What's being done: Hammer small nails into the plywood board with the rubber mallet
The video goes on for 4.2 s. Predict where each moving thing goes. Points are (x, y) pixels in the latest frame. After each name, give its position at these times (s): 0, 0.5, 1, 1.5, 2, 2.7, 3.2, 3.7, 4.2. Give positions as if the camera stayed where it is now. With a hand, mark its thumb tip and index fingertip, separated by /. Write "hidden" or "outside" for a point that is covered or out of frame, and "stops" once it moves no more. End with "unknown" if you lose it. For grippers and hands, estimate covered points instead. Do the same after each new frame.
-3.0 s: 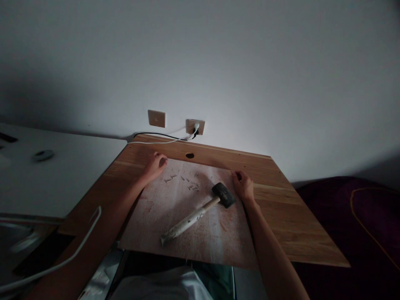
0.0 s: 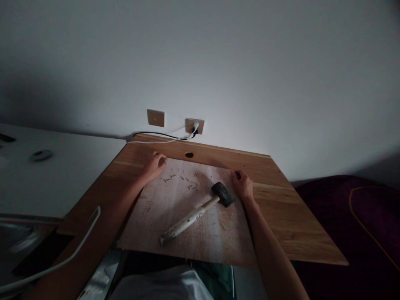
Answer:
left hand: (165, 160)/(166, 161) (165, 160)/(166, 161) (165, 161)/(166, 161) (165, 161)/(166, 161) (187, 190)/(190, 175) (183, 179)/(187, 177) (183, 177)/(185, 180) (182, 175)/(185, 178) (181, 173)/(182, 176)

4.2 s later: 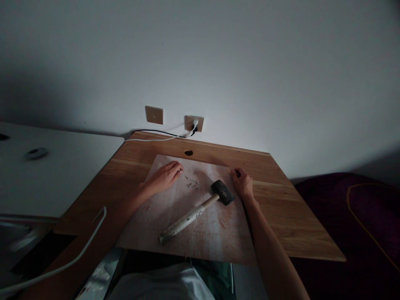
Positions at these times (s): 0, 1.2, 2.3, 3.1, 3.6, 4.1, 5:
left hand: (180, 171)/(182, 174) (178, 169)/(180, 170) (178, 170)/(180, 171) (177, 170)/(179, 171) (175, 169)/(178, 168) (174, 165)/(176, 167) (176, 171)/(179, 171)

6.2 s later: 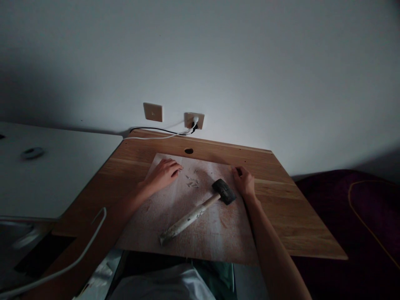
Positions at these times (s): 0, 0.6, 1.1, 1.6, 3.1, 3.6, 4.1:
rubber mallet with black head and pale handle: (201, 210) (201, 210) (202, 212) (232, 225) (223, 234) stops
small metal nail: (182, 168) (182, 171) (198, 170) (224, 165) stops
left hand: (176, 171)/(182, 172) (177, 172)/(182, 173) (196, 171)/(198, 173) (222, 169)/(223, 170) (219, 171)/(222, 173) stops
right hand: (233, 167)/(232, 172) (247, 168)/(244, 170) (206, 204)/(202, 208) (240, 216)/(234, 209) (224, 219)/(222, 215) (223, 220)/(222, 219) (227, 217)/(222, 215)

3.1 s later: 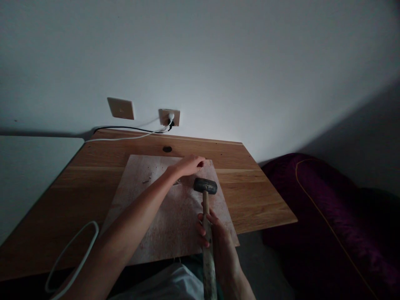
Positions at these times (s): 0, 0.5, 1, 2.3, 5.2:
rubber mallet with black head and pale handle: (207, 227) (207, 227) (209, 226) (230, 197) (225, 201)
left hand: (199, 167)/(202, 169) (199, 167)/(202, 168) (198, 168)/(201, 169) (196, 169)/(201, 168) (199, 197)/(204, 189)
right hand: (206, 214)/(204, 210) (205, 215)/(204, 213) (209, 211)/(204, 209) (218, 179)/(218, 178) (216, 178)/(217, 187)

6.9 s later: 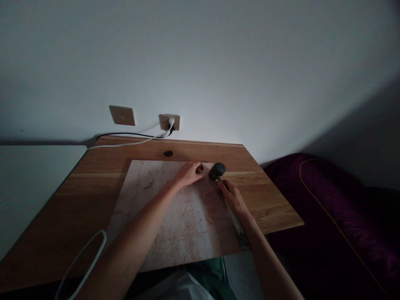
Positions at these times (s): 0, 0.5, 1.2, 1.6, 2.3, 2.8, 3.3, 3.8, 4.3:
rubber mallet with black head and pale handle: (229, 203) (229, 203) (229, 203) (229, 203) (235, 197) (230, 194) (225, 196) stops
right hand: (218, 182)/(221, 191) (218, 182)/(220, 191) (218, 182)/(220, 191) (218, 183)/(220, 191) (218, 175)/(218, 182) (217, 181)/(219, 176) (213, 184)/(214, 181) stops

